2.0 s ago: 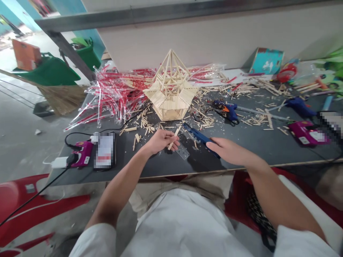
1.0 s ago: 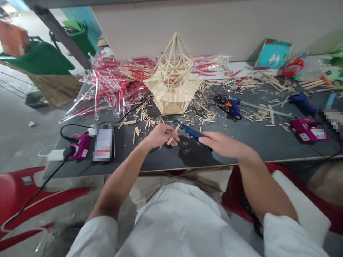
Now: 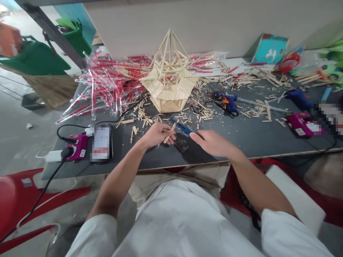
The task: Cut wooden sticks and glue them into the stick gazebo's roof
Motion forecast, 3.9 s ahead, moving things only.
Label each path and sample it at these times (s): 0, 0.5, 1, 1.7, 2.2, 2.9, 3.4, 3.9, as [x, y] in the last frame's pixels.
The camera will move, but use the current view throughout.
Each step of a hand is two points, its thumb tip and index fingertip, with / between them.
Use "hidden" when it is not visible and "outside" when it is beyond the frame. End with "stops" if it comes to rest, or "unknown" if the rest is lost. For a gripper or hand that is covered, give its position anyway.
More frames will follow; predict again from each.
blue-handled cutters: [186, 131] [191, 129] [221, 127] stops
short wooden stick pieces: [170, 133] [170, 133] [159, 118] hidden hidden hidden hidden hidden
left hand: [176, 133]/[175, 137] [177, 132]/[175, 136] [165, 118]/[166, 118] unknown
right hand: [190, 134]/[200, 144] [196, 134]/[202, 141] [222, 136]/[232, 128] [222, 136]/[234, 127] stops

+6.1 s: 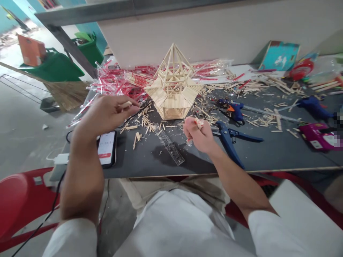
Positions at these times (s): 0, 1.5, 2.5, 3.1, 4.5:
clear plastic ruler: [171, 148] [171, 148] [171, 148] [179, 142] [171, 129]
bundle of wooden chopsticks: hidden [182, 155] [157, 151] [156, 151] [178, 145]
clear and red chopstick wrappers: [196, 127] [219, 144] [183, 163] [210, 150] hidden
right hand: [187, 121]/[192, 137] [185, 152]/[188, 151] [181, 162]/[185, 155] [189, 146]/[185, 145] [210, 118]/[207, 119]

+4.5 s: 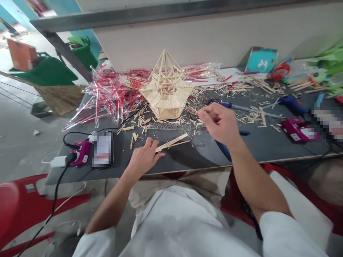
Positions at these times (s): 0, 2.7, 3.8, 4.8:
single wooden stick: hidden hidden [177, 132] [162, 127]
left hand: [161, 152]/[155, 146] [163, 145]/[164, 141] [169, 137]/[171, 136] [171, 132]/[174, 133]
right hand: [199, 115]/[197, 116] [175, 137]/[169, 138] [183, 127]/[185, 124] [165, 131]/[165, 131]

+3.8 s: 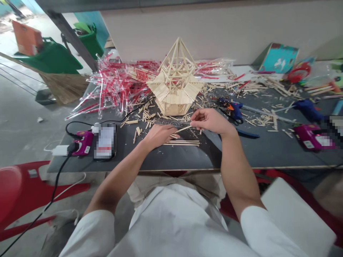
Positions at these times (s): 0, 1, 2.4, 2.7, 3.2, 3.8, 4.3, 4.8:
single wooden stick: [183, 129] [168, 123] [161, 128] [166, 118] [177, 116] [178, 116] [178, 116] [179, 121]
left hand: [174, 134]/[176, 134] [177, 129]/[180, 130] [173, 132]/[175, 131] [178, 133]/[176, 130] [175, 129]/[175, 130] [174, 130]/[171, 130] [173, 130]/[169, 132] [181, 126]/[181, 130]
right hand: [190, 125]/[193, 121] [172, 127]/[172, 128] [165, 132]/[165, 130] [170, 125]/[171, 126] [172, 124]/[175, 124] [172, 126]/[176, 127] [173, 125]/[177, 127] [176, 119]/[181, 121]

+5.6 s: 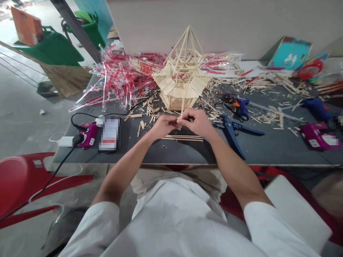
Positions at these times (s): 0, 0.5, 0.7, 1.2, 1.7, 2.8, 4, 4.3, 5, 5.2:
blue-handled cutters: [232, 130] [232, 130] [232, 130] [232, 130] [232, 130] [237, 130] [201, 132] [200, 132] stops
single wooden stick: [182, 113] [187, 115] [186, 115] [185, 112] [189, 114] [184, 125] [188, 121] [187, 123] [187, 122] [178, 132]
left hand: [181, 127]/[179, 129] [182, 128]/[174, 132] [181, 127]/[176, 131] [180, 126]/[181, 131] [188, 123]/[186, 126] [185, 134]/[180, 138] [188, 134]/[183, 138] stops
right hand: [178, 121]/[183, 123] [181, 126]/[184, 126] [181, 125]/[184, 125] [181, 123]/[183, 124] [183, 118]/[187, 120] [244, 138]/[250, 133] [200, 139]/[207, 143] [198, 135]/[207, 144] stops

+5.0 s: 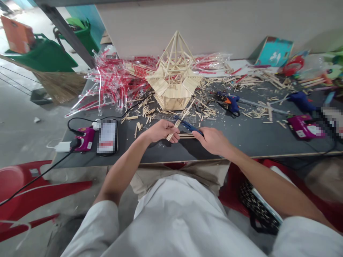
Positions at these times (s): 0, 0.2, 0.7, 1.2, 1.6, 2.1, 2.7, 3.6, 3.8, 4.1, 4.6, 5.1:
blue-handled cutters: [191, 129] [192, 129] [227, 127] [238, 130] stops
single wooden stick: [181, 120] [173, 130] [172, 122] [175, 128] stops
left hand: [183, 130]/[178, 135] [183, 131]/[178, 136] [173, 125]/[174, 127] [174, 128]/[176, 129] [172, 118]/[173, 122] [171, 113]/[172, 118] [169, 112]/[172, 116] [174, 121]/[172, 125] [169, 113]/[169, 116] [161, 106]/[161, 106] [171, 114]/[172, 114] [173, 120]/[172, 125]
right hand: [192, 131]/[200, 139] [194, 133]/[202, 139] [227, 134]/[236, 131] [233, 135]/[246, 127] [194, 108]/[193, 103] [186, 112]/[185, 112] [187, 115]/[186, 117] [173, 117]/[175, 117] [173, 119]/[173, 117] [172, 124]/[172, 124] [196, 108]/[196, 108] [173, 118]/[174, 119]

